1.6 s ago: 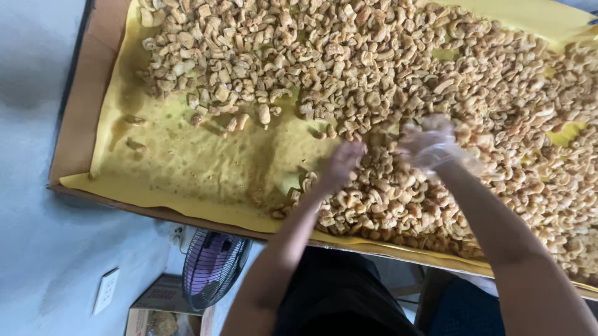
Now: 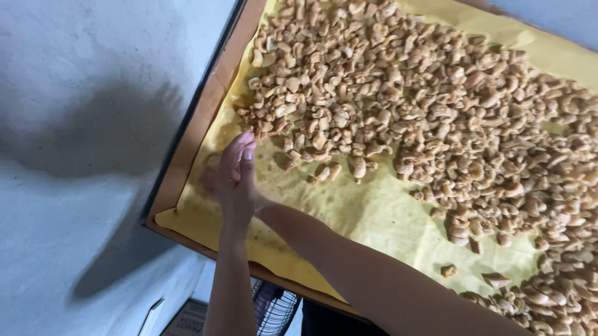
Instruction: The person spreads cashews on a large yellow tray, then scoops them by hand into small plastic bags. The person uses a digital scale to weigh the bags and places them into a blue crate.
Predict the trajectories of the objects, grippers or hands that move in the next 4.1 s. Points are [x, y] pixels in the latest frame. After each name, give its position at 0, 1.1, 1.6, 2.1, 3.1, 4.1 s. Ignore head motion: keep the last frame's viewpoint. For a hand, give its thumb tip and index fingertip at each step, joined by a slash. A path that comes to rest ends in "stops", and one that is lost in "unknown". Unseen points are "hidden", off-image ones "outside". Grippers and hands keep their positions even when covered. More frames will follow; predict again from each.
pile of golden cashew-like pieces: [439, 131] [471, 139] [520, 150] [480, 117] [514, 121] [560, 168]
left hand: [249, 153]/[246, 136] [303, 108]/[302, 92] [292, 89]/[292, 76] [257, 87]/[255, 74] [301, 81]/[298, 70] [437, 88]/[433, 60]
right hand: [216, 204]/[204, 181] [234, 133]/[235, 112] [442, 121]/[446, 100] [266, 91]/[270, 62] [339, 56]/[349, 36] [461, 113]/[458, 96]

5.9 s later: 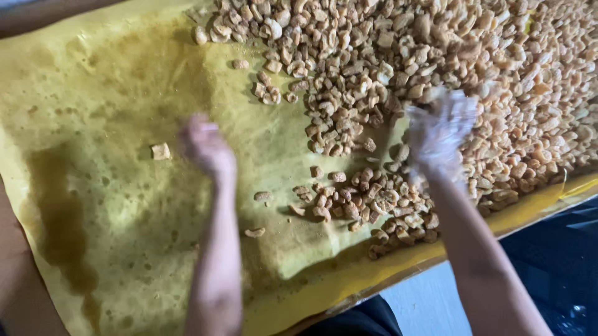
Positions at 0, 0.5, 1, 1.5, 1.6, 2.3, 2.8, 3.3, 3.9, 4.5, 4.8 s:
pile of golden cashew-like pieces: [439, 93] [430, 118] [436, 126] [416, 100] [415, 98] [440, 73] [500, 58] [458, 63] [432, 78] [430, 85] [453, 78]
left hand: [207, 118]/[210, 117] [239, 140]/[239, 127] [193, 221]/[183, 213] [308, 165]/[303, 148] [340, 153]/[336, 132] [352, 110]/[345, 91] [427, 74]/[424, 54] [367, 90]/[343, 74] [319, 92]/[303, 77] [399, 70]/[391, 47] [399, 73]/[389, 51]
right hand: [422, 132]/[409, 119] [279, 216]/[271, 196] [338, 223]/[330, 203] [403, 192]/[391, 170] [398, 189]/[387, 165] [416, 149]/[412, 125] outside [486, 127]/[508, 103] [360, 128]/[343, 102] [531, 90]/[542, 37] [408, 196]/[387, 156]

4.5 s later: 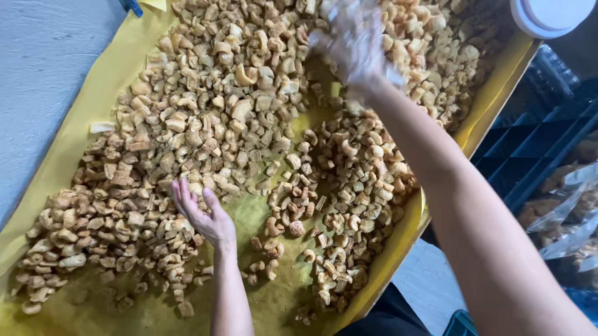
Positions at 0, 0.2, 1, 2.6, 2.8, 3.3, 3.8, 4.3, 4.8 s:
pile of golden cashew-like pieces: [271, 135] [271, 135] [267, 120] [281, 132] [276, 132] [296, 93] [227, 139] [262, 110] [325, 76]
left hand: [205, 190]/[182, 179] [203, 200]/[178, 191] [215, 235]/[190, 227] [134, 325]/[105, 329] [138, 335]/outside [132, 319]/[106, 323] outside [94, 298]/[69, 296] [188, 148]/[163, 137]
right hand: [352, 82]/[316, 35] [311, 267]/[262, 257] [367, 118]/[335, 110] [187, 305]/[173, 303] [174, 303]/[147, 304] [269, 108]/[222, 99] [90, 324]/[59, 335] [108, 212]/[102, 192] [214, 94]/[198, 87]

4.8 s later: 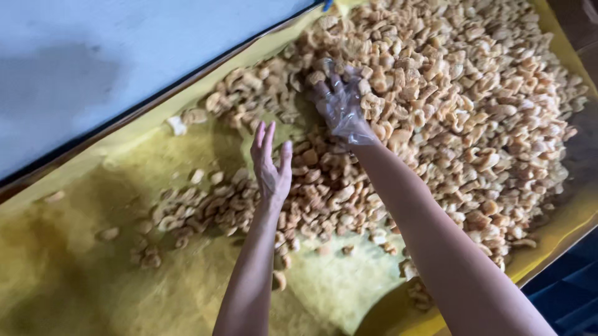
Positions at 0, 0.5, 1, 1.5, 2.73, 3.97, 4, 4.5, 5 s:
pile of golden cashew-like pieces: [420, 135] [411, 138] [430, 134] [419, 132] [429, 128] [420, 146] [422, 143] [436, 135] [434, 131]
left hand: [289, 143]/[271, 123] [306, 119]/[291, 100] [317, 133]/[303, 113] [322, 137]/[308, 116] [357, 170]/[346, 143] [282, 205]/[266, 183] [286, 201]/[270, 179] [327, 178]/[320, 156] [342, 188]/[333, 166]
right hand: [318, 104]/[308, 92] [422, 52]/[412, 17] [335, 216]/[323, 184] [446, 63]/[428, 48] [418, 218]/[430, 208] [317, 193]/[312, 179] [334, 176]/[331, 162] [403, 173]/[411, 149] [420, 193]/[416, 177]

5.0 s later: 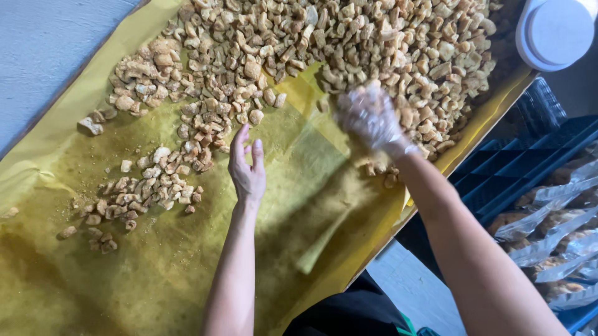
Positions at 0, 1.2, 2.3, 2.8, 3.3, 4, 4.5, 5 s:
pile of golden cashew-like pieces: [346, 65] [253, 84] [252, 71] [356, 45] [360, 28] [379, 53] [374, 51] [383, 66]
left hand: [257, 142]/[245, 124] [77, 274]/[64, 268] [85, 230]/[71, 222] [140, 162]/[126, 153] [167, 127]/[154, 116] [174, 139]/[161, 127] [222, 109]/[215, 93] [168, 170]/[157, 158]
right hand: [350, 130]/[344, 115] [114, 205]/[103, 196] [108, 158]/[83, 145] [238, 16]/outside outside [283, 100]/[250, 76] [364, 38]/outside [305, 113]/[295, 98]

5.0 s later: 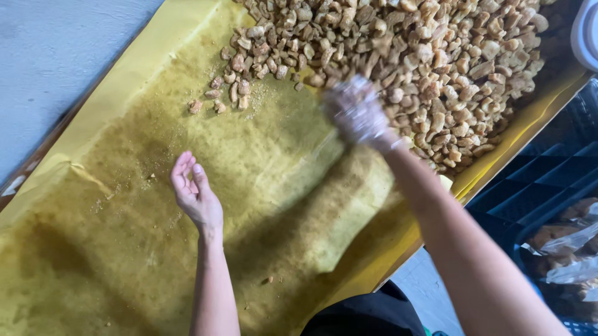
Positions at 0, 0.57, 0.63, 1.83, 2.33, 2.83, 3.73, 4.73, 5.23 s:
pile of golden cashew-like pieces: [420, 65] [394, 57] [394, 57] [401, 44] [382, 34] [390, 31] stops
left hand: [197, 167]/[186, 155] [166, 199]/[153, 188] [160, 204]/[147, 193] [270, 153]/[257, 135] [316, 157]/[307, 135] [363, 183]/[354, 158] outside outside outside
right hand: [334, 112]/[324, 96] [214, 155]/[197, 144] [181, 184]/[164, 176] [385, 137]/[380, 130] [438, 107]/[442, 91] [454, 177]/[423, 147] [487, 273]/[523, 243] outside outside

